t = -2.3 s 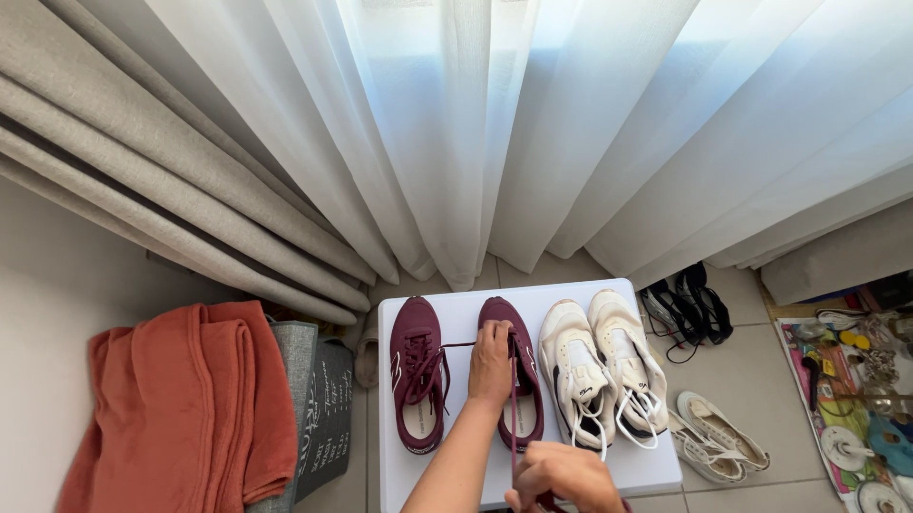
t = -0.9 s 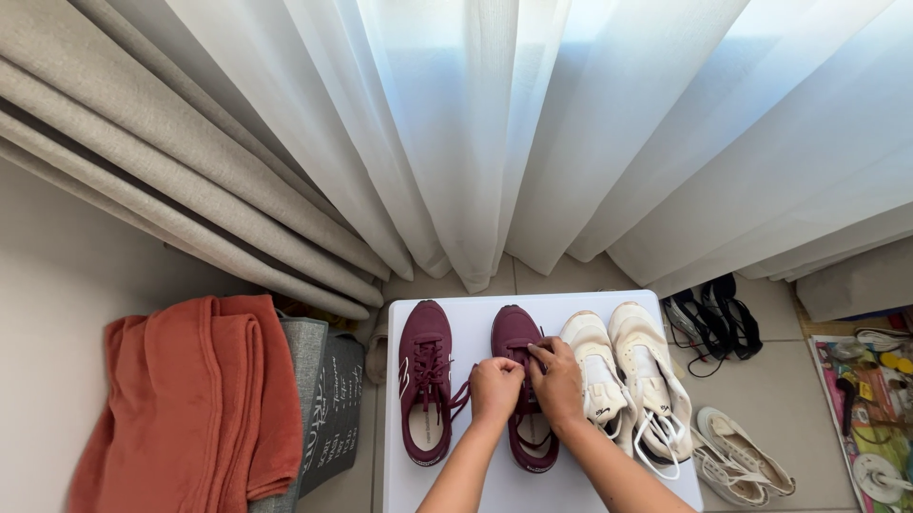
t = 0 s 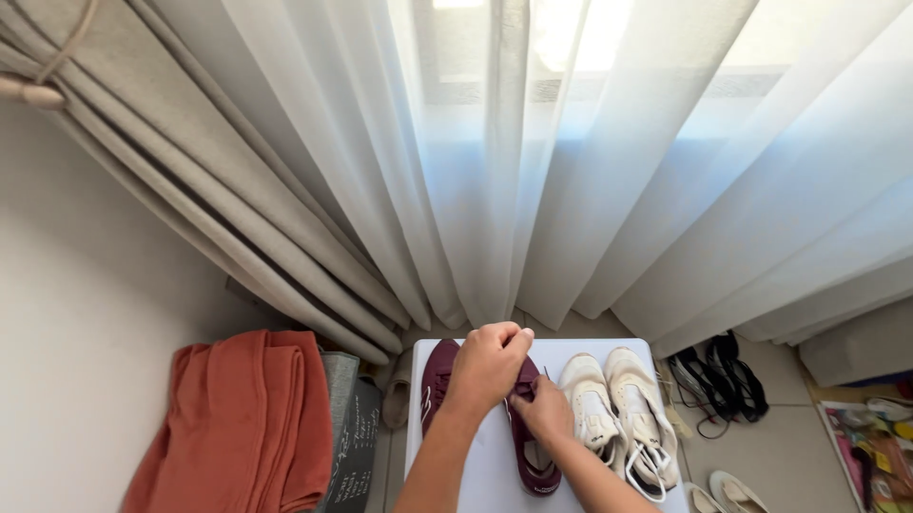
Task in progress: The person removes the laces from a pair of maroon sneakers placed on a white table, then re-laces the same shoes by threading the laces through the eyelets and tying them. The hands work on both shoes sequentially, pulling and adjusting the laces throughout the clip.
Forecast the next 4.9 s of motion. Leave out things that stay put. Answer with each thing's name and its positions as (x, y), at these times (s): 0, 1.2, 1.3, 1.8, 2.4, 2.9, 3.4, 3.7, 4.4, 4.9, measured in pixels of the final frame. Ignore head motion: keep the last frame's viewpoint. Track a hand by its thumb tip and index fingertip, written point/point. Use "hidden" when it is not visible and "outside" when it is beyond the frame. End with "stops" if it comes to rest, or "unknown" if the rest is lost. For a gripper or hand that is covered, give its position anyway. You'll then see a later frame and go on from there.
maroon shoelace: (511, 392) (532, 326) (533, 325) (550, 312) (573, 301) (556, 404) (524, 376) (522, 371) (510, 365) (510, 363)
maroon sneaker: (529, 420) (541, 420) (541, 420) (541, 420) (541, 420) (541, 420) (530, 397) (521, 395) stops
left hand: (526, 330)/(511, 353) (528, 197)/(537, 233) (530, 198)/(540, 235) (570, 194)/(560, 175) (605, 157)/(609, 151) (522, 358)/(517, 357) (521, 381)/(503, 374) (516, 378)/(498, 371) (515, 371)/(508, 362) (515, 367)/(508, 360)
right hand: (518, 402)/(535, 392) (640, 282)/(620, 276) (636, 273)/(616, 266) (620, 243)/(607, 244) (622, 220)/(608, 219) (552, 359)/(564, 362) (538, 383)/(548, 380) (534, 384)/(545, 382) (520, 369)/(518, 360) (524, 362)/(528, 355)

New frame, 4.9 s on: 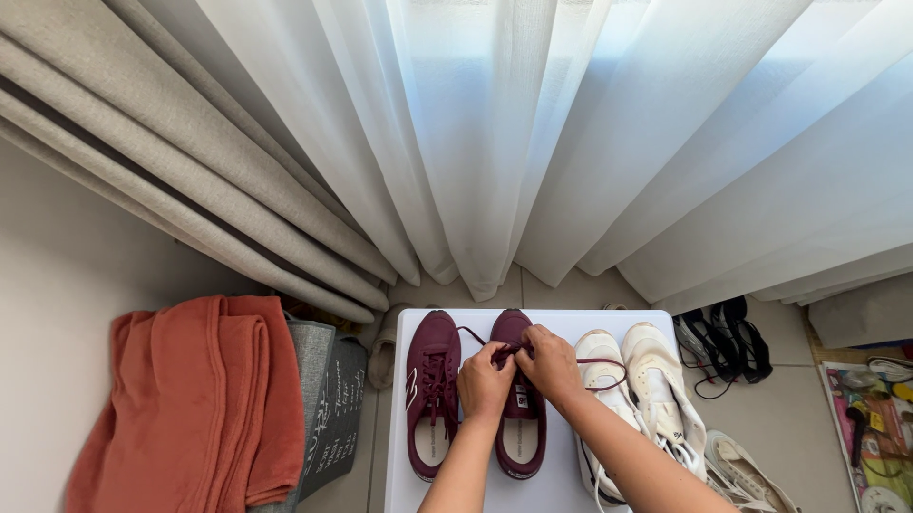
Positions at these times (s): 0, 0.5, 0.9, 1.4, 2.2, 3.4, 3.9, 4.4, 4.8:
maroon shoelace: (508, 351) (508, 352) (514, 363) (513, 347) (504, 350) (512, 358) (514, 367) (534, 380) (581, 334)
maroon sneaker: (519, 392) (516, 387) (518, 388) (521, 389) (519, 391) (518, 389) (517, 390) (520, 387) (540, 417)
left hand: (514, 355)/(506, 347) (506, 351)/(500, 344) (505, 352)/(498, 349) (509, 358)/(501, 350) (508, 357)/(500, 348) (508, 358)/(501, 349) (508, 358)/(500, 348) (505, 349)/(493, 337) (522, 271)/(541, 267)
right hand: (523, 350)/(528, 341) (517, 355)/(527, 365) (523, 387)/(526, 386) (524, 353)/(531, 344) (514, 355)/(517, 344) (524, 386)/(534, 383) (524, 393)/(529, 405) (550, 385)/(547, 380) (622, 262)/(599, 266)

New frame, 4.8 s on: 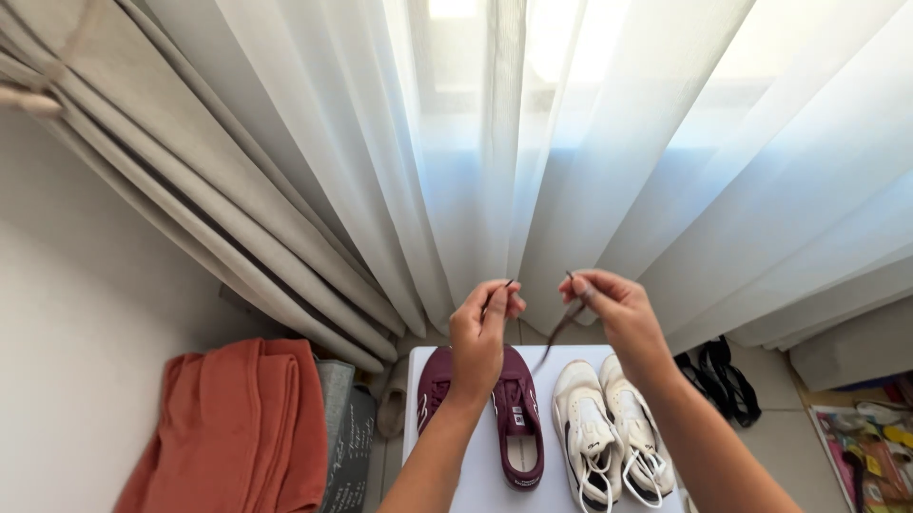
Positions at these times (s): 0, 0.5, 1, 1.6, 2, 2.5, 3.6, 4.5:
maroon shoelace: (551, 339) (580, 311) (572, 313) (574, 312) (570, 302) (555, 260) (552, 256) (571, 259)
maroon sneaker: (516, 412) (516, 412) (516, 412) (516, 412) (516, 412) (531, 424) (538, 408) (538, 408)
left hand: (502, 290)/(517, 288) (558, 228)/(565, 224) (583, 194)/(583, 197) (591, 191)/(593, 192) (596, 180)/(598, 181) (538, 395)/(523, 352) (571, 135)/(575, 137) (521, 128)/(521, 126)
right hand: (580, 282)/(565, 287) (612, 220)/(595, 213) (599, 207)/(592, 198) (610, 198)/(609, 188) (600, 211)/(593, 196) (580, 150)/(574, 146) (581, 106)/(571, 107) (607, 121)/(599, 118)

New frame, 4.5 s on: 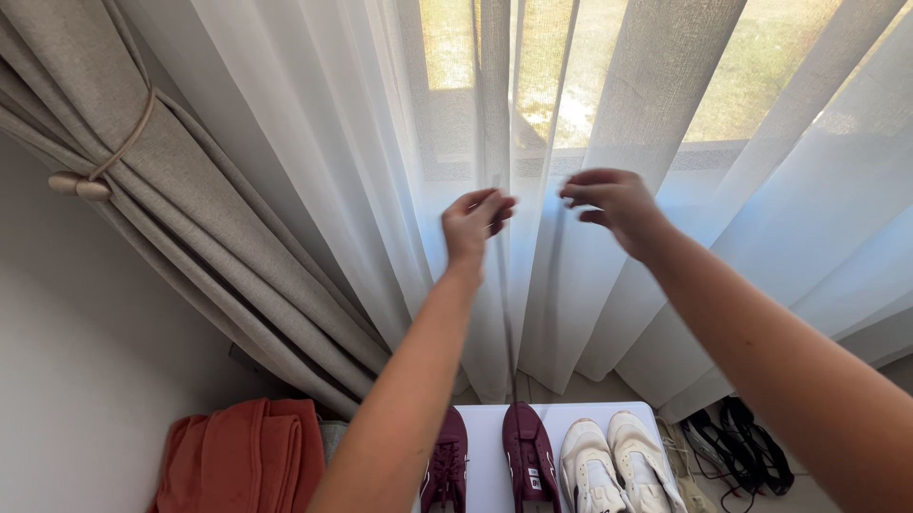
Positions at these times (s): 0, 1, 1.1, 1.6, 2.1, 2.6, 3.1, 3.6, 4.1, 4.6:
maroon shoelace: (551, 313) (538, 308) (543, 313) (546, 416) (510, 425) (505, 424) (504, 425) (483, 415) (515, 411) (519, 424)
left hand: (498, 195)/(499, 193) (539, 178)/(540, 180) (508, 174)/(517, 175) (501, 367)/(495, 371) (520, 430)/(505, 422) (517, 431)/(504, 418) (519, 432)/(505, 420) (429, 433)/(432, 436) (513, 409)/(507, 392) (518, 435)/(517, 415)
right hand: (575, 188)/(569, 184) (549, 154)/(550, 149) (564, 154)/(566, 152) (535, 360)/(534, 357) (518, 423)/(519, 412) (516, 421)/(516, 413) (520, 424)/(515, 407) (520, 433)/(530, 412) (520, 429)/(524, 419) (527, 438)/(527, 428)

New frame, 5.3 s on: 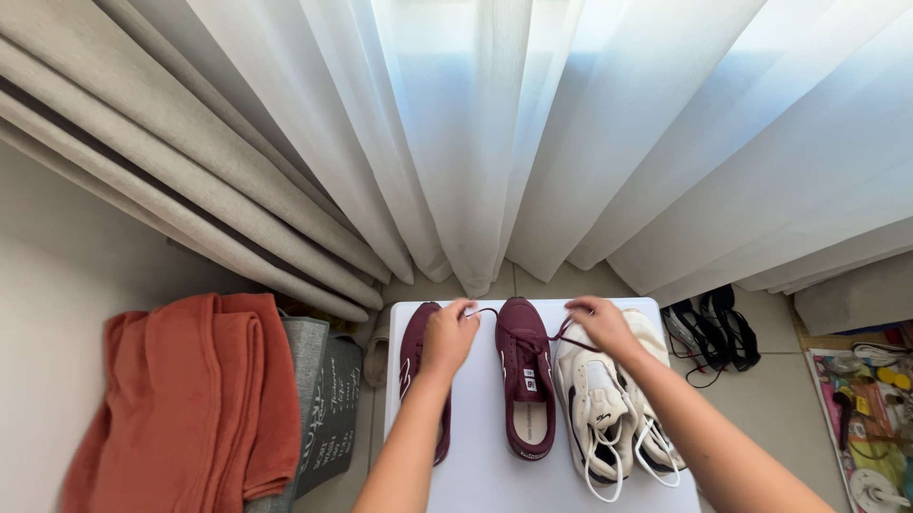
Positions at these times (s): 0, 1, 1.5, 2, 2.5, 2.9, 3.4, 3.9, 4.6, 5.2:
maroon shoelace: (549, 339) (619, 237) (613, 225) (558, 339) (528, 334) (522, 339) (515, 337) (510, 338) (519, 337) (518, 338)
left hand: (480, 316)/(475, 301) (656, 59)/(648, 61) (654, 48)/(653, 47) (441, 241)/(434, 241) (502, 337)/(490, 324) (515, 350)/(506, 339) (500, 349)/(503, 339) (496, 348)/(499, 338) (522, 348)/(512, 337) (517, 350)/(508, 337)
right hand: (574, 315)/(566, 308) (687, 69)/(679, 61) (681, 53)/(676, 47) (702, 231)/(691, 221) (561, 337)/(557, 337) (531, 345)/(534, 345) (521, 342)/(524, 340) (517, 342)/(522, 341) (532, 342)/(531, 341) (527, 343)/(528, 343)

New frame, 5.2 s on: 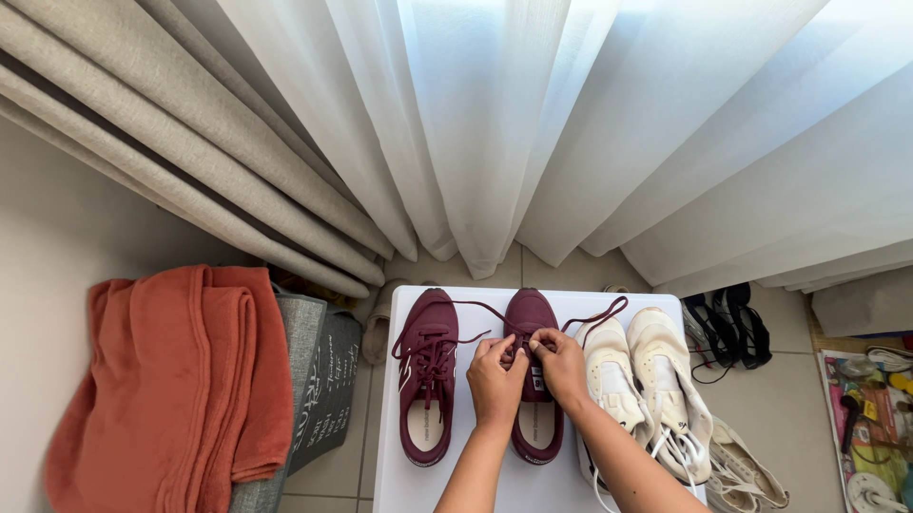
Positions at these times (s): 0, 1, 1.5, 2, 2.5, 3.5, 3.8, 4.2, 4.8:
maroon shoelace: (522, 338) (520, 335) (500, 336) (485, 327) (491, 309) (491, 337) (483, 326) (502, 322) (508, 328)
left hand: (521, 351)/(512, 336) (515, 337)/(512, 336) (438, 332)/(445, 333) (431, 332)/(414, 316) (521, 331)/(509, 336) (458, 339)/(457, 329) (512, 342)/(512, 335) stops
right hand: (531, 343)/(531, 343) (527, 341)/(529, 337) (519, 349)/(532, 341) (529, 348)/(545, 331) (543, 350)/(568, 337) (544, 353)/(561, 340) (544, 355)/(559, 341) (543, 354)/(556, 342) (525, 340)/(528, 334)

